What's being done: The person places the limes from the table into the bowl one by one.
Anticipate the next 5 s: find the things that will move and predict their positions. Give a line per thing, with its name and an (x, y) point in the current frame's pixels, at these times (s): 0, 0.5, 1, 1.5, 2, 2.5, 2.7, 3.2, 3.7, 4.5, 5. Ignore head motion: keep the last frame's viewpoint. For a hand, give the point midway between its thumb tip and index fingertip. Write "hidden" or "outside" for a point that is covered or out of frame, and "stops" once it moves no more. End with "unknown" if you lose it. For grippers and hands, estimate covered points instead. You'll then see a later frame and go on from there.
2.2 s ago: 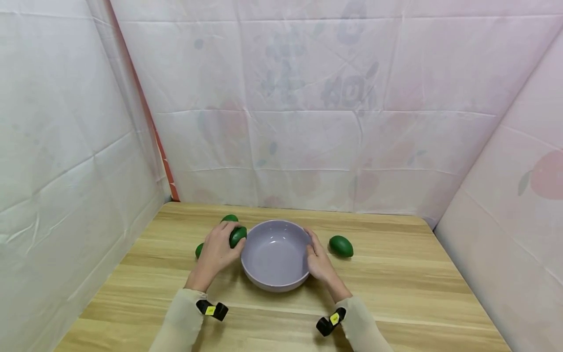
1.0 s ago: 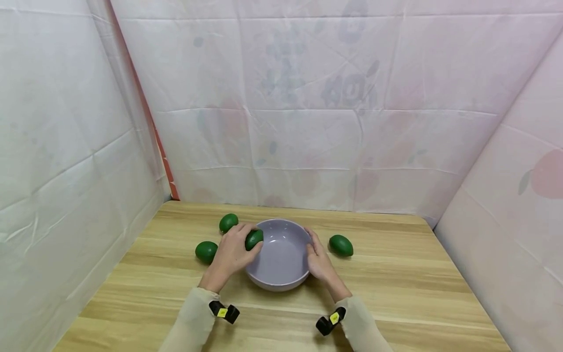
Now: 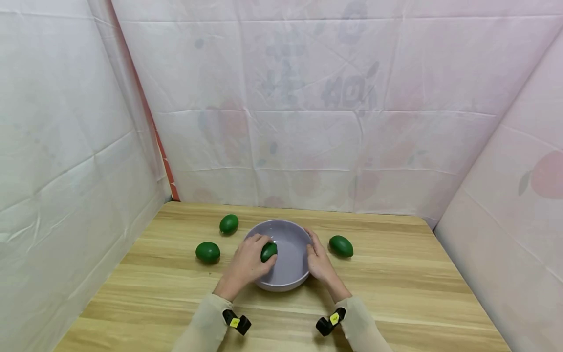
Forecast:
green lime: (268, 252) (277, 258) (281, 261) (284, 264) (285, 270) stops
left hand: (283, 253) (291, 260) (294, 263) (297, 263) (297, 264) (297, 264) (296, 261) (293, 247) (274, 229) (236, 231) (227, 236)

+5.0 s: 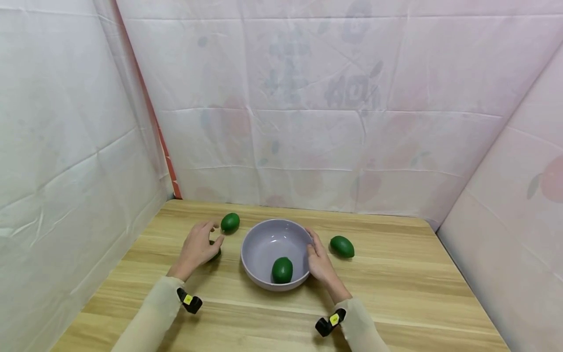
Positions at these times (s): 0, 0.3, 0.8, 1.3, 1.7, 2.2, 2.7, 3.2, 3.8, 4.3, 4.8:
green lime: (210, 249) (210, 249) (211, 249) (213, 250) (213, 251) (217, 242) (226, 236) (238, 234) (250, 240) (255, 249) (258, 257)
left hand: (227, 235) (226, 240) (224, 247) (226, 252) (225, 253) (230, 243) (241, 236) (253, 236) (265, 243) (272, 252) (274, 261)

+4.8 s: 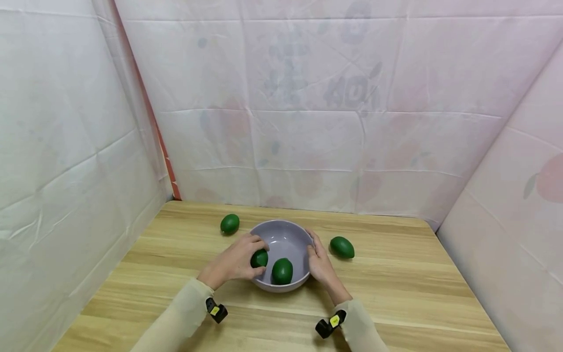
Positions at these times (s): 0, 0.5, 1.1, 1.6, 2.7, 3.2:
left hand: (274, 263) (275, 269) (275, 269) (275, 268) (270, 234) (256, 215)

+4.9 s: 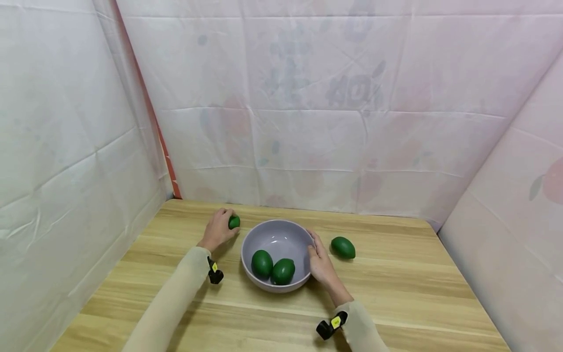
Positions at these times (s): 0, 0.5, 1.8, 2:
green lime: (233, 222) (232, 224) (242, 213) (248, 212)
left hand: (244, 225) (243, 226) (254, 214) (260, 214)

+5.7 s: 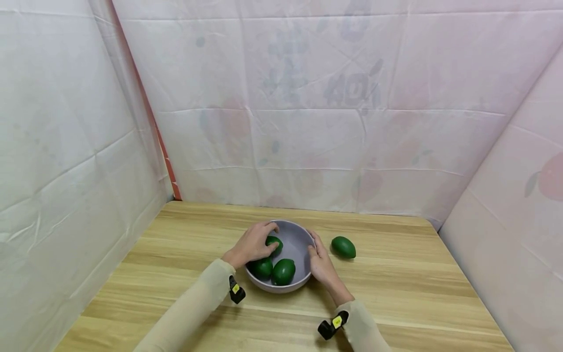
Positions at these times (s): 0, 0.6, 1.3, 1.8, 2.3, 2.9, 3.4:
left hand: (287, 241) (276, 222) (257, 224) (259, 233) stops

